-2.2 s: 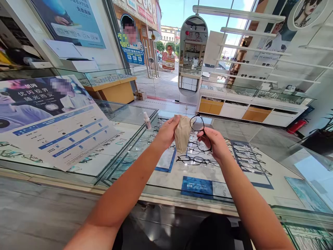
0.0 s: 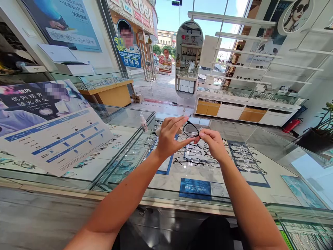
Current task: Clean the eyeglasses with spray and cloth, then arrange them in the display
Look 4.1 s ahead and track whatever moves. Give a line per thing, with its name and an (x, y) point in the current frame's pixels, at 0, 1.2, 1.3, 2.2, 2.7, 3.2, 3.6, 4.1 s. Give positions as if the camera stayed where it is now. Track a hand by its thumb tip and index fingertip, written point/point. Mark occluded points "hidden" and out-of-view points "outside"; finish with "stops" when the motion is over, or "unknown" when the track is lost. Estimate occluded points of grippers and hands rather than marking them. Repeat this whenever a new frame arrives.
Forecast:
black round-framed eyeglasses: (194, 131) (186, 122) (187, 123) (196, 64) (196, 69) (197, 71) (197, 71) (196, 68)
beige cleaning cloth: (159, 131) (164, 125) (165, 126) (147, 77) (149, 80) (158, 82) stops
left hand: (196, 140)/(189, 120) (184, 125)/(168, 115) (185, 126)/(169, 116) (185, 81)/(160, 50) (188, 86)/(165, 57) (189, 84)/(172, 63) (188, 84)/(173, 64) (188, 81)/(168, 58)
right hand: (198, 132)/(198, 143) (197, 132)/(206, 118) (197, 132)/(206, 119) (214, 91)/(234, 54) (213, 93)/(227, 65) (212, 90)/(226, 66) (214, 86)/(228, 59) (215, 86)/(231, 49)

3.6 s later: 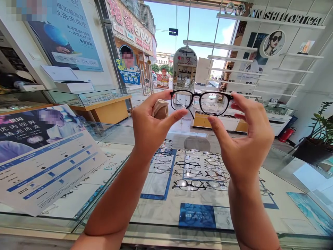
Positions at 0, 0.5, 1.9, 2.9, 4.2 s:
black round-framed eyeglasses: (198, 101) (197, 99) (191, 98) (191, 98) (196, 102)
beige cleaning cloth: (160, 110) (160, 110) (153, 107) (154, 109) (162, 112)
left hand: (189, 111)/(174, 93) (189, 109)/(170, 89) (184, 112)/(162, 85) (184, 110)/(157, 81) (190, 113)/(166, 88)
right hand: (215, 116)/(227, 94) (216, 117)/(230, 88) (220, 119)/(222, 92) (228, 108)/(223, 95) (229, 104)/(224, 102)

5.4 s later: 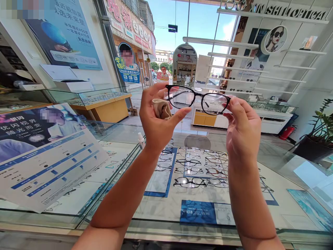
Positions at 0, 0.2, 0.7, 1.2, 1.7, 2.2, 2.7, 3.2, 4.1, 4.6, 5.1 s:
black round-framed eyeglasses: (198, 99) (198, 101) (197, 100) (194, 99) (200, 103) (195, 106) (172, 129) (153, 157) (150, 176) (150, 181) (160, 180)
beige cleaning cloth: (162, 109) (160, 112) (162, 113) (167, 115) (181, 138) (179, 147) (140, 169) (124, 189) (127, 190) (128, 191) hidden
left hand: (194, 113)/(168, 86) (195, 117)/(165, 89) (191, 113)/(164, 91) (184, 107)/(166, 90) (184, 97)/(188, 110) (191, 103)/(195, 118) (146, 133)/(147, 140) (117, 160)/(119, 166) unknown
right hand: (232, 100)/(223, 99) (232, 103)/(221, 100) (227, 102)/(216, 107) (226, 101)/(218, 107) (199, 115)/(197, 110) (197, 119)/(196, 120) (178, 136)/(182, 139) (158, 162)/(159, 165) (155, 181)/(156, 183) (150, 176)/(159, 181) (193, 135)/(201, 147)

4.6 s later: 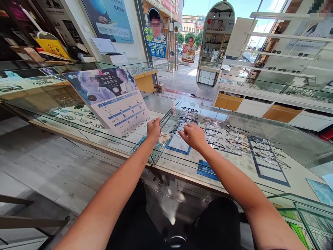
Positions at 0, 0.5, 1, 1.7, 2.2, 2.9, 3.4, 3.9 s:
black round-framed eyeglasses: (180, 134) (190, 133) stops
beige cleaning cloth: (163, 138) hidden hidden (201, 117) (201, 122) (202, 109) (202, 110) (198, 108)
left hand: (160, 117)/(157, 125) (181, 122)/(176, 124) (191, 123)/(188, 124) (213, 98)/(206, 104) (213, 104)/(207, 110) (213, 104)/(210, 109) (212, 106)/(209, 111) (208, 102)/(206, 107)
right hand: (180, 131)/(185, 136) (220, 102)/(224, 116) (229, 98)/(230, 114) (225, 115)/(229, 110) (217, 111)/(225, 110) (217, 105)/(223, 109) (216, 105)/(215, 108) (209, 108)/(209, 111)

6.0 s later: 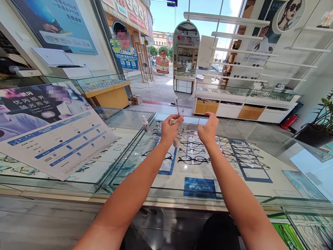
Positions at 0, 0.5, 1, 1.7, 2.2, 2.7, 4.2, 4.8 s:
beige cleaning cloth: (176, 140) (176, 126) (180, 127) (163, 133) (161, 136) (165, 135) (166, 139) (172, 124)
thin-framed eyeglasses with tag: (180, 117) (185, 117) (189, 121) (192, 121) (193, 119) (193, 121) (185, 124) (187, 124)
small white spray bottle: (146, 124) (146, 124) (146, 124) (145, 122) (144, 121) (165, 113) (171, 120) (176, 125)
left hand: (183, 117)/(181, 118) (190, 121)/(185, 120) (195, 127)/(185, 120) (150, 111)/(142, 116) (152, 115)/(148, 118) (171, 109)/(167, 112) (171, 107)/(174, 123) (183, 119)/(177, 129)
right hand: (203, 127)/(204, 115) (187, 121)/(185, 123) (188, 120)/(189, 123) (191, 119)/(191, 121) (192, 119)/(191, 121) (192, 118)/(192, 120) (185, 124)/(185, 127) (192, 119)/(189, 121)

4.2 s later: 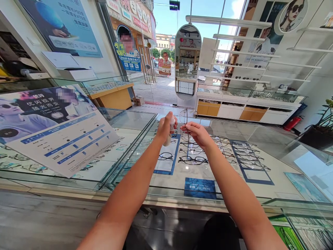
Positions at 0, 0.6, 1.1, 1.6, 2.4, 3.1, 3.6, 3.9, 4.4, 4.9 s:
beige cleaning cloth: (167, 140) (173, 125) (164, 133) hidden hidden (184, 140) (186, 141) (187, 141) (189, 143) (188, 144)
thin-framed eyeglasses with tag: (185, 125) (187, 125) (194, 122) (194, 124) (193, 123) (199, 126) (193, 124) stops
small white spray bottle: (172, 121) (176, 126) (161, 109) (148, 122) (151, 125) stops
left hand: (172, 109)/(175, 124) (184, 120)/(178, 130) (168, 110)/(163, 110) (152, 123)/(148, 122) unknown
right hand: (185, 125)/(185, 128) (192, 120)/(190, 122) (195, 117)/(194, 119) (194, 119)/(193, 121) (195, 119)/(194, 121) (200, 123)/(201, 126) (192, 126)/(194, 127) (195, 124)/(195, 125) (194, 124)/(196, 127) (195, 126)/(197, 129)

